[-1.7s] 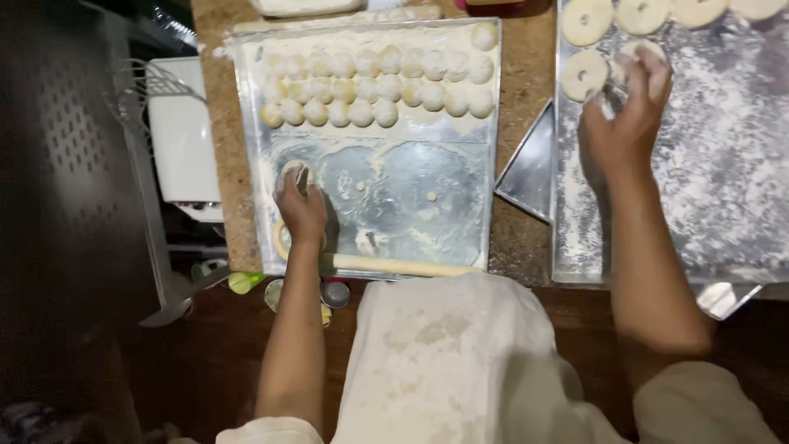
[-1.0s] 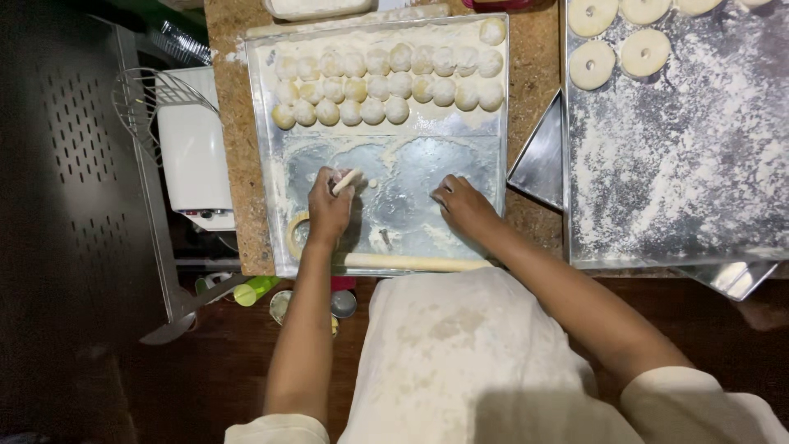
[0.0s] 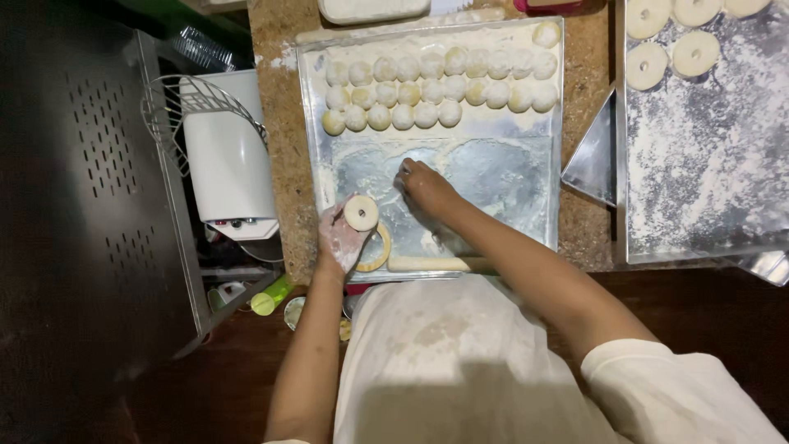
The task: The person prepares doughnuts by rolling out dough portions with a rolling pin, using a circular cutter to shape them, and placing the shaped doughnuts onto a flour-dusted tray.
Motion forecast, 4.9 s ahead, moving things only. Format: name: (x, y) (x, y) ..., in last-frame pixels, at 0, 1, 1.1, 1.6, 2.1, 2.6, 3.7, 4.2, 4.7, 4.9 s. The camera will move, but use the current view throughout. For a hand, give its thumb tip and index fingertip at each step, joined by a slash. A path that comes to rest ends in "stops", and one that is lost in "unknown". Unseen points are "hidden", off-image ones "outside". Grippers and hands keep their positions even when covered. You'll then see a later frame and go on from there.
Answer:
raw ring doughnut: (361, 212) (508, 173) (543, 175) (733, 49) (721, 56) (737, 53) (744, 57) stops
floured dough portion: (545, 35) (545, 35) (545, 35) (545, 35) (545, 35) (545, 35) (542, 50) (530, 37) (341, 61) (355, 68)
left hand: (341, 206)/(352, 194) (503, 171)/(496, 139) (512, 170)/(504, 143) (505, 193)/(493, 176) (507, 182)/(493, 169) (469, 166)/(461, 153) (334, 88)/(320, 68) (343, 87)/(347, 78) (329, 73)/(336, 62) (331, 65)/(335, 52)
right hand: (406, 190)/(402, 185) (551, 152)/(521, 144) (595, 155)/(567, 145) (765, 59)/outside (734, 58)/(738, 37) (740, 51)/(759, 19) (531, 63)/(564, 40) (520, 40)/(527, 25) (329, 44)/(333, 60) (350, 57)/(353, 65)

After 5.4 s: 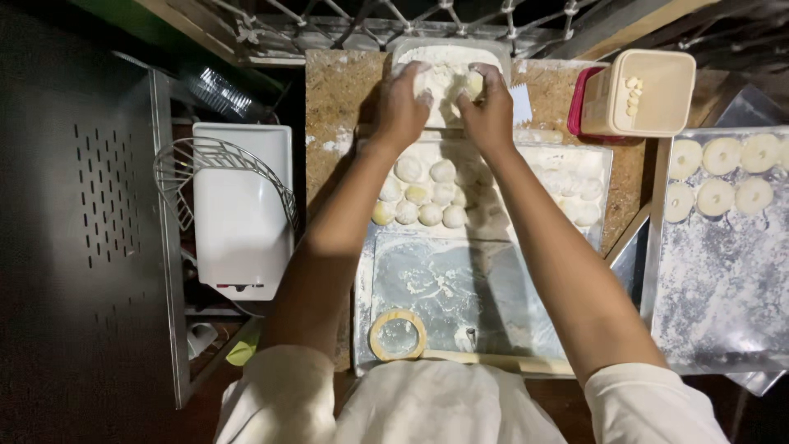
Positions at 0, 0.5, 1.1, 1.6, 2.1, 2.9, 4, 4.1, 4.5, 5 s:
floured dough portion: (423, 85) (435, 91) (439, 212) (443, 285) stops
floured dough portion: (471, 85) (467, 93) (507, 211) (492, 287) stops
floured dough portion: (408, 168) (408, 168) (408, 168) (408, 168) (412, 158) (448, 86) (521, 288) stops
wooden ring cutter: (397, 337) (397, 337) (397, 337) (397, 337) (397, 337) (397, 337) (397, 337) (397, 337) (398, 353) (394, 343)
small metal hole cutter: (471, 335) (471, 335) (471, 335) (471, 335) (471, 335) (471, 335) (471, 335) (469, 335) (461, 334) (424, 314)
left hand: (424, 95)/(429, 67) (437, 109)/(437, 98) (458, 231)/(463, 214) (438, 206)/(428, 178) (431, 161)/(421, 146) (466, 87)/(452, 86) (503, 313)/(526, 294) (513, 332)/(533, 311) (419, 332)/(408, 306) (423, 357)/(408, 336)
right hand: (464, 98)/(470, 71) (452, 110)/(466, 101) (493, 216)/(494, 213) (514, 270)/(530, 249) (540, 260)/(555, 246) (547, 259)/(562, 246) (517, 322)/(523, 305) (504, 344)/(505, 330) (463, 360)/(465, 341) (419, 329)/(413, 310)

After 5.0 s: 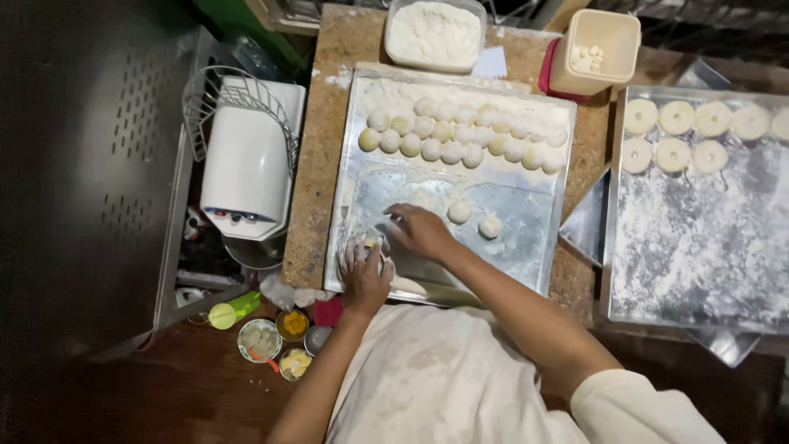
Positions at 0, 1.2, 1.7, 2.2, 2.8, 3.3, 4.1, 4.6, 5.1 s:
small metal hole cutter: (394, 220) hidden hidden hidden (345, 216) stops
left hand: (391, 264)/(379, 243) (454, 221)/(466, 210) (454, 227)/(465, 212) (420, 222)/(430, 205) (417, 217)/(430, 204) (414, 231)/(418, 186) (411, 228)/(415, 207) (412, 228)/(416, 205) (391, 262)/(383, 243)
right hand: (388, 227)/(385, 213) (481, 240)/(481, 220) (486, 238)/(480, 220) (493, 238)/(489, 218) (495, 235)/(493, 218) (494, 239)/(493, 222) (491, 242)/(491, 223) (491, 244)/(491, 216) (504, 318)/(506, 303)

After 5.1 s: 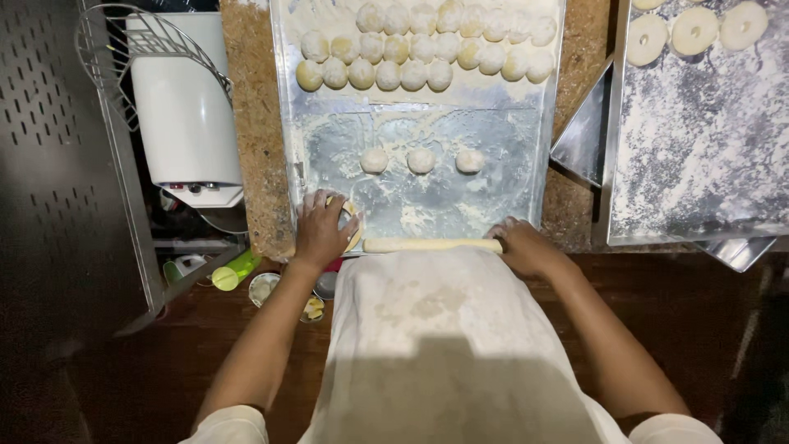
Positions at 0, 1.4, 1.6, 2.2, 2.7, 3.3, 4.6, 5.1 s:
wooden rolling pin: (438, 245) (425, 161) (426, 162) (429, 132) (434, 125) (432, 172) (441, 216) (439, 214)
left hand: (357, 219)/(344, 199) (386, 141)/(370, 121) (390, 143)/(368, 119) (406, 90)/(374, 43) (412, 77)/(373, 41) (415, 195)/(392, 140) (371, 162)/(362, 148) (419, 231)/(417, 206)
right hand: (489, 260)/(491, 243) (459, 149)/(472, 111) (464, 143)/(480, 102) (462, 83)/(501, 37) (478, 71)/(515, 47) (462, 191)/(487, 145) (477, 150)/(473, 125) (489, 167)/(497, 156)

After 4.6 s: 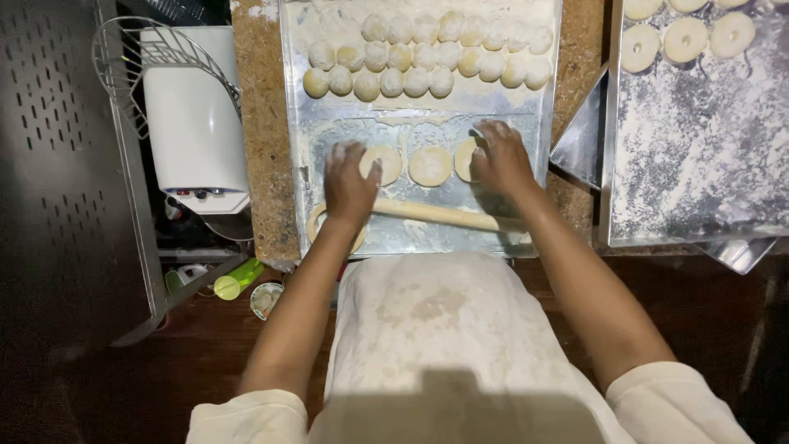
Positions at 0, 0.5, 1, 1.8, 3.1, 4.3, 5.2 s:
floured dough portion: (382, 164) (379, 161) (379, 161) (379, 161) (379, 161) (391, 170) (354, 147)
floured dough portion: (471, 160) (481, 168) (490, 164) stops
wooden rolling pin: (444, 216) (442, 215) (436, 182) (442, 179) (441, 247) stops
wooden ring cutter: (335, 228) (335, 228) (335, 228) (335, 228) (373, 158) (388, 170) (355, 150)
left hand: (376, 163)/(368, 149) (423, 230)/(421, 207) (413, 191)/(414, 175) (437, 199)/(414, 144) (400, 185)/(355, 144) (402, 200)/(376, 154) (389, 166)/(330, 140)
right hand: (479, 152)/(474, 127) (491, 169)/(498, 158) (510, 168)/(505, 162) (472, 193)/(507, 148) (489, 240)/(491, 232) (494, 235)/(495, 229) (498, 233)/(499, 229)

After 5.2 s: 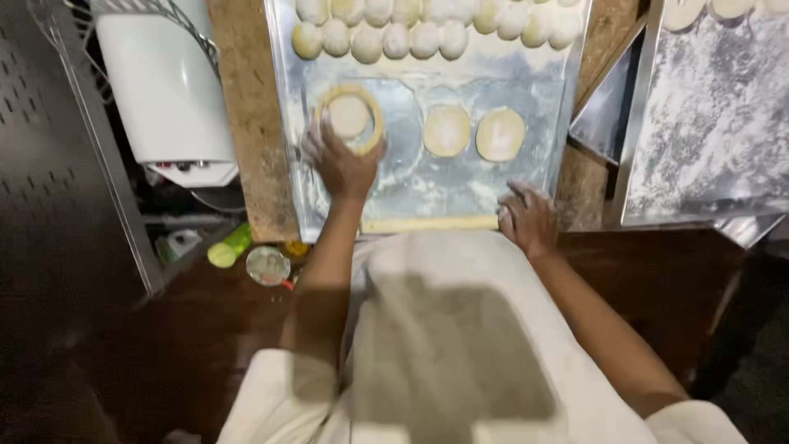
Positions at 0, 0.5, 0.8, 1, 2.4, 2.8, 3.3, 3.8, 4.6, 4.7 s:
floured dough portion: (349, 117) (393, 119) (380, 119) (386, 152) (349, 139) stops
floured dough portion: (446, 130) (446, 130) (446, 130) (446, 130) (446, 130) (444, 121) (437, 121) (441, 130) (436, 114) (435, 139)
wooden ring cutter: (350, 120) (390, 121) (376, 124) (383, 148) (352, 135) (444, 119) (437, 118) (439, 127) (435, 115) (436, 136)
left hand: (389, 139)/(323, 111) (404, 162)/(371, 110) (402, 149)/(356, 107) (408, 177)/(367, 135) (394, 157)/(324, 139) (461, 161)/(438, 104) (452, 150)/(419, 106) (436, 146)/(431, 128) (448, 147)/(418, 98) (447, 180)/(428, 128)
right hand: (503, 209)/(504, 204) (507, 206)/(509, 198) (512, 208)/(505, 194) (516, 197)/(512, 192) (529, 138)/(537, 111) (531, 140)/(547, 109) (525, 137)/(541, 105) (528, 138)/(539, 102) (531, 136)/(546, 105) (545, 119)/(564, 101)

